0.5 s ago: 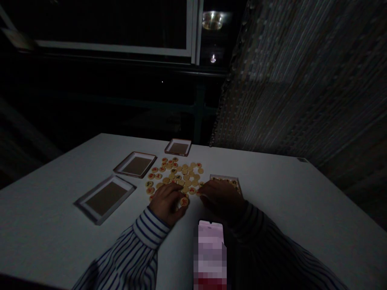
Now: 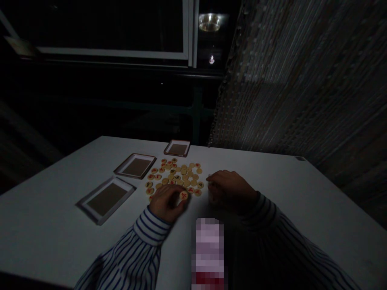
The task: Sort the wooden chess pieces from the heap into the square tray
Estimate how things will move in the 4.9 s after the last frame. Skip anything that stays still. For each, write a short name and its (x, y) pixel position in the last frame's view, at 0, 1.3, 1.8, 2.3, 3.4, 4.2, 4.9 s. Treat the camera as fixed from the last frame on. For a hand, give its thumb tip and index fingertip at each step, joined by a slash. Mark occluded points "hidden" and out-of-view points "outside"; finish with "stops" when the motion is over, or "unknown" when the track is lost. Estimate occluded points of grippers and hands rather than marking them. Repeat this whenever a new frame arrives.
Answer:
round wooden chess piece with red character: (184, 195) (211, 174) (213, 182) (216, 182) (218, 183) (218, 185) (221, 183)
left hand: (183, 200)/(184, 192) (215, 179)/(210, 172) (216, 187)/(212, 178) (219, 188)/(217, 179) (218, 186)/(217, 182) (217, 185)/(215, 181) (213, 185)/(212, 183)
right hand: (210, 186)/(207, 181) (227, 181)/(222, 173) (226, 180)/(222, 174) (223, 182)/(219, 180) (223, 184)/(218, 182) (220, 191)/(215, 181) (223, 187)/(220, 181)

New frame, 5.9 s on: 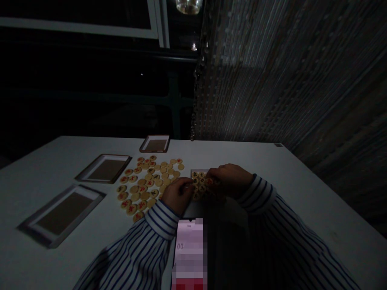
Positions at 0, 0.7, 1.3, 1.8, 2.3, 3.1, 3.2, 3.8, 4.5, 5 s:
left hand: (193, 187)/(195, 182) (192, 187)/(194, 183) (193, 187)/(194, 183) (192, 187)/(194, 183) (192, 187)/(195, 184) (193, 187)/(195, 183) (193, 187)/(195, 183) (191, 185)/(193, 182) (172, 171)/(171, 169) (148, 166)/(147, 164)
right hand: (211, 185)/(209, 177) (210, 192)/(214, 188) unknown

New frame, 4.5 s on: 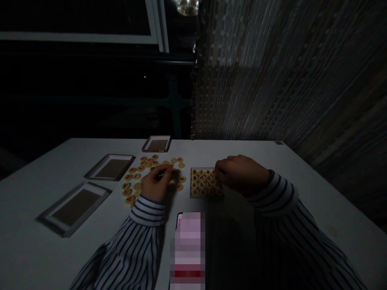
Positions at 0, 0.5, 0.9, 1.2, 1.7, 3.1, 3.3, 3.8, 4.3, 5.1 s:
round wooden chess piece with red character: hidden (164, 194) (164, 194) (164, 194) hidden (165, 194) (165, 193) (164, 186) (164, 182) (168, 178)
left hand: (172, 169)/(171, 167) (149, 164)/(148, 162) (144, 161)/(145, 160) (153, 169)/(154, 169) (163, 192)/(162, 187) (166, 196)/(164, 191) (166, 194)/(165, 188) (164, 189)/(166, 183) (165, 185)/(166, 180) (170, 182)/(168, 174)
right hand: (217, 172)/(221, 174) (215, 164)/(215, 164) (205, 161)/(203, 160) (193, 162)/(192, 161) (176, 180)/(176, 178) (179, 181)/(178, 179) (180, 181)/(179, 178) (183, 177)/(181, 173) (189, 170)/(187, 164) (193, 168)/(190, 160)

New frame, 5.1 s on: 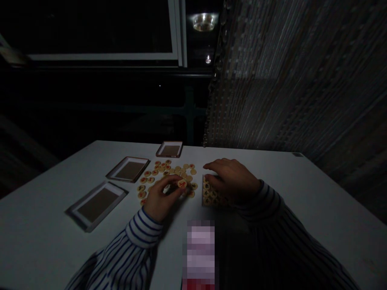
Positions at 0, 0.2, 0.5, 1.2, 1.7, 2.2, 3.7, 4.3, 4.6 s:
round wooden chess piece with red character: (182, 184) (188, 180) (197, 172) (205, 187) (206, 187) hidden hidden hidden hidden
left hand: (184, 188)/(182, 180) (191, 183)/(188, 176) (201, 177)/(197, 169) (209, 191)/(204, 184) (209, 191)/(205, 186) (208, 189)/(207, 188) (197, 183)/(197, 182) stops
right hand: (207, 176)/(204, 167) (209, 176)/(206, 167) (212, 174)/(208, 165) (213, 180)/(214, 182) (212, 186)/(215, 188) (213, 187)/(216, 188) (214, 197)/(216, 193) (211, 202)/(217, 197) (211, 201)/(218, 198)

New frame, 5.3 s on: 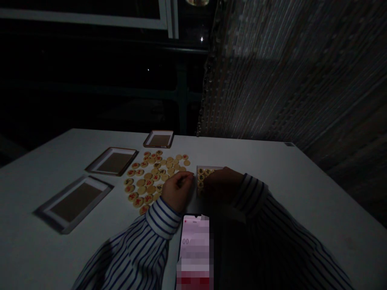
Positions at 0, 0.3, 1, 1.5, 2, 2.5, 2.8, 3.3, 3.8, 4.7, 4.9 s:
left hand: (193, 177)/(193, 176) (193, 177)/(194, 177) (193, 177)/(194, 176) (192, 175)/(192, 175) (182, 168)/(181, 167) (174, 158)/(174, 158) (171, 172)/(171, 169) (176, 188)/(177, 179) (177, 189)/(179, 181) (177, 185)/(179, 178) (178, 182)/(180, 174)
right hand: (209, 193)/(212, 191) (210, 193)/(212, 192) (210, 193)/(210, 192) (212, 189)/(214, 183) (212, 176)/(211, 171) (211, 168)/(208, 164) (206, 166)/(202, 162) (196, 168)/(193, 163) (193, 173)/(190, 168) (194, 173)/(191, 166) (196, 171)/(192, 164)

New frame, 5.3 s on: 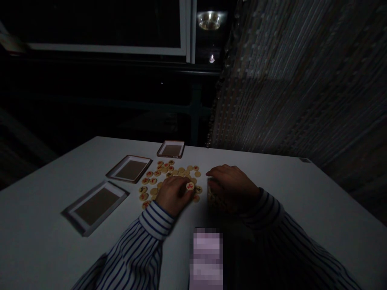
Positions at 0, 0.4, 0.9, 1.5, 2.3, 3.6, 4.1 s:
round wooden chess piece with red character: (190, 186) (198, 181) (209, 185) (210, 189) (212, 187) (210, 185) (209, 184)
left hand: (191, 189)/(192, 183) (200, 184)/(199, 178) (210, 190)/(208, 182) (212, 193)/(210, 187) (211, 187)/(211, 186) (209, 185)/(206, 184) (209, 184)/(207, 184)
right hand: (211, 182)/(207, 175) (216, 179)/(212, 170) (220, 178)/(217, 177) (214, 188)/(212, 186) (215, 184)/(211, 184) (215, 183)/(211, 181) (215, 183)/(209, 179)

